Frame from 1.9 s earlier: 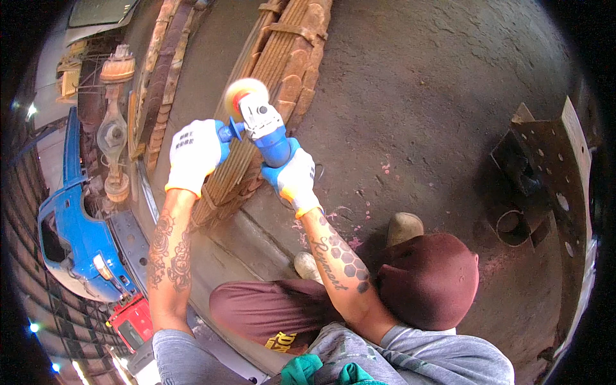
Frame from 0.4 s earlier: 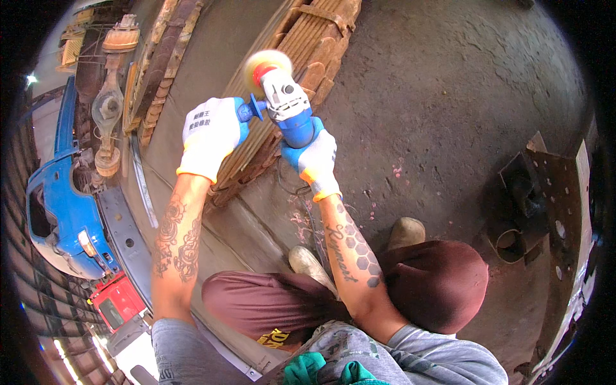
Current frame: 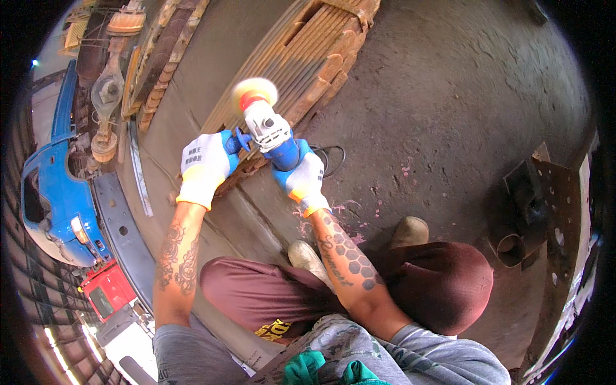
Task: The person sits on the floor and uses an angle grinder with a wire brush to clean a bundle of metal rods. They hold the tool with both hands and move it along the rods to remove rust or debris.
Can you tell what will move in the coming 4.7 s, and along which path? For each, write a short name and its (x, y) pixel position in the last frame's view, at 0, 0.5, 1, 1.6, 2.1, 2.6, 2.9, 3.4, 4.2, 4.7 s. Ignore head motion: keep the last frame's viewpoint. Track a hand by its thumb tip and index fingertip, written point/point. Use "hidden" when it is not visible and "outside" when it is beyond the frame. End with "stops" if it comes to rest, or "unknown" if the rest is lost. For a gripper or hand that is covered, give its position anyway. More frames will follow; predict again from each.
blue and silver angle grinder with wire brush: (268, 128) (271, 119) (254, 144) (275, 127) (246, 164) (267, 143) (265, 150) (248, 167) (254, 162) (263, 152)
left hand: (232, 145)/(226, 147) (232, 138)/(229, 139) (223, 164)/(219, 166) (236, 148)/(232, 148) (223, 183)/(216, 187) (231, 170)/(227, 168) (232, 176)/(229, 173) (225, 186)/(220, 189) (228, 185)/(224, 183) (233, 175)/(227, 175)
right hand: (274, 162)/(288, 145) (277, 155)/(290, 140) (268, 176)/(278, 158) (278, 163)/(291, 148) (262, 192)/(271, 177) (271, 176)/(283, 161) (274, 180)/(286, 164) (262, 193)/(270, 177) (267, 189)/(276, 173) (271, 183)/(282, 167)

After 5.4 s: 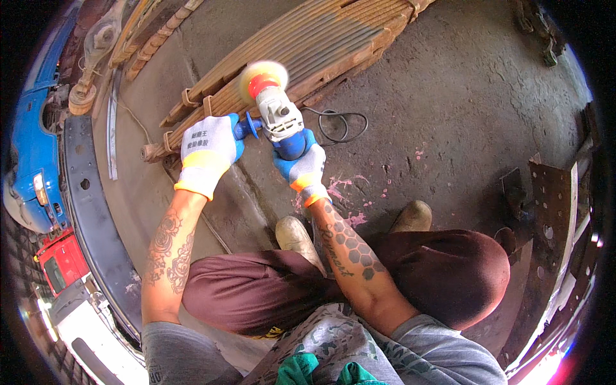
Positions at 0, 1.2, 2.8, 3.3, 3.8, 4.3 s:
blue and silver angle grinder with wire brush: (279, 114) (276, 106) (270, 108) (253, 114) (290, 89) (240, 122)
left hand: (237, 131)/(229, 130) (231, 127)/(225, 125) (224, 124)/(218, 125) (213, 127)/(207, 129) (237, 100)/(233, 101) (204, 138)/(198, 141)
right hand: (274, 150)/(290, 135) (270, 142)/(286, 127) (261, 146)/(280, 133) (249, 149)/(266, 134) (272, 126)/(291, 115) (241, 157)/(256, 139)

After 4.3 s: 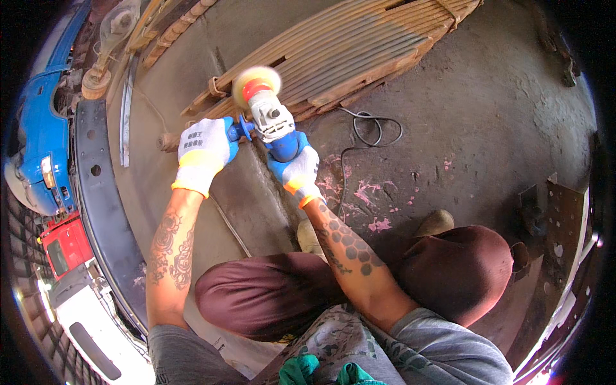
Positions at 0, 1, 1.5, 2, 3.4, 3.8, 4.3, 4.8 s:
blue and silver angle grinder with wire brush: (271, 116) (257, 122) (268, 116) (257, 121) (262, 126) (282, 110) (273, 114) (269, 116)
left hand: (233, 131)/(225, 133) (226, 137)/(218, 141) (230, 132)/(224, 133) (223, 138)/(218, 138) (225, 143)/(220, 143) (236, 131)/(230, 128) (232, 138)/(228, 136) (228, 143)/(224, 141)
right hand: (270, 153)/(286, 136) (264, 158)/(277, 139) (269, 151)/(285, 136) (263, 155)/(277, 140) (263, 160)/(277, 145) (276, 147)/(292, 134) (276, 149)/(290, 137) (272, 151)/(286, 137)

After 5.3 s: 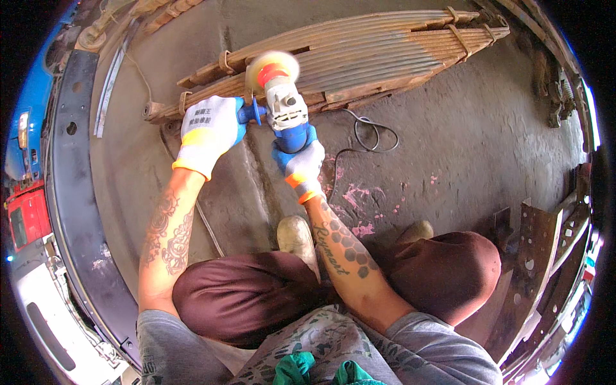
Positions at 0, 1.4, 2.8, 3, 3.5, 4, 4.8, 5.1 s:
blue and silver angle grinder with wire brush: (285, 105) (283, 109) (297, 107) (301, 104) (288, 108) (299, 94) (417, 71) (412, 62)
left hand: (238, 117)/(234, 113) (238, 123)/(233, 121) (248, 114)/(247, 109) (252, 110)/(248, 106) (256, 113)/(243, 109) (264, 95)/(251, 94) (370, 52)/(366, 49) (382, 45)/(368, 43)
right hand: (277, 141)/(294, 131) (275, 146)/(292, 133) (285, 142)/(305, 131) (286, 142)/(307, 130) (281, 149)/(297, 134) (293, 138)/(308, 124) (385, 104)/(405, 103) (385, 96)/(401, 94)

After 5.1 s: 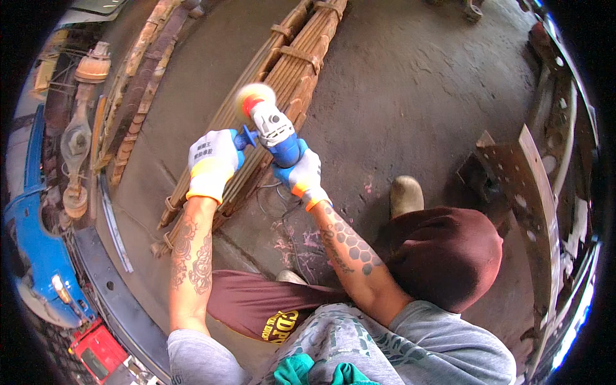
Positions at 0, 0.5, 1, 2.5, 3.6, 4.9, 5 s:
blue and silver angle grinder with wire brush: (272, 126) (270, 134) (285, 117) (240, 189) (254, 165) (269, 126) (260, 137)
left hand: (236, 143)/(231, 147) (237, 150)/(232, 155) (249, 135)/(244, 139) (220, 215)/(215, 212) (231, 188)/(226, 192) (237, 148)/(233, 150) (231, 160)/(227, 161)
right hand: (274, 165)/(288, 150) (276, 169)/(287, 153) (288, 154)/(299, 138) (253, 213)/(259, 197) (270, 195)/(276, 178) (275, 159)/(285, 146) (271, 167)/(279, 154)

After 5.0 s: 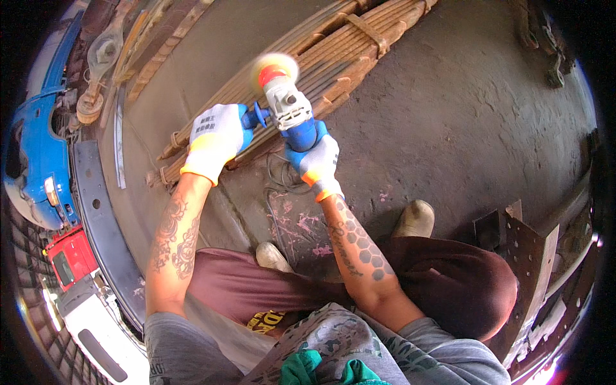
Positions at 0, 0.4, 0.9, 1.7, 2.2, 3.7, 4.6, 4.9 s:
blue and silver angle grinder with wire brush: (288, 105) (272, 119) (318, 87) (302, 97) (348, 71) (342, 64) (343, 67) (350, 72)
left hand: (245, 123)/(241, 122) (234, 139)/(229, 137) (267, 101)/(265, 98) (263, 113)/(255, 113) (305, 77)/(293, 78) (305, 67)/(293, 68) (302, 60)/(288, 65) (306, 65)/(293, 65)
right hand: (289, 142)/(304, 129) (276, 154)/(292, 138) (309, 127)/(329, 113) (305, 137)/(319, 122) (337, 113)/(353, 102) (328, 110)/(343, 97) (323, 115)/(342, 104) (326, 115)/(345, 105)

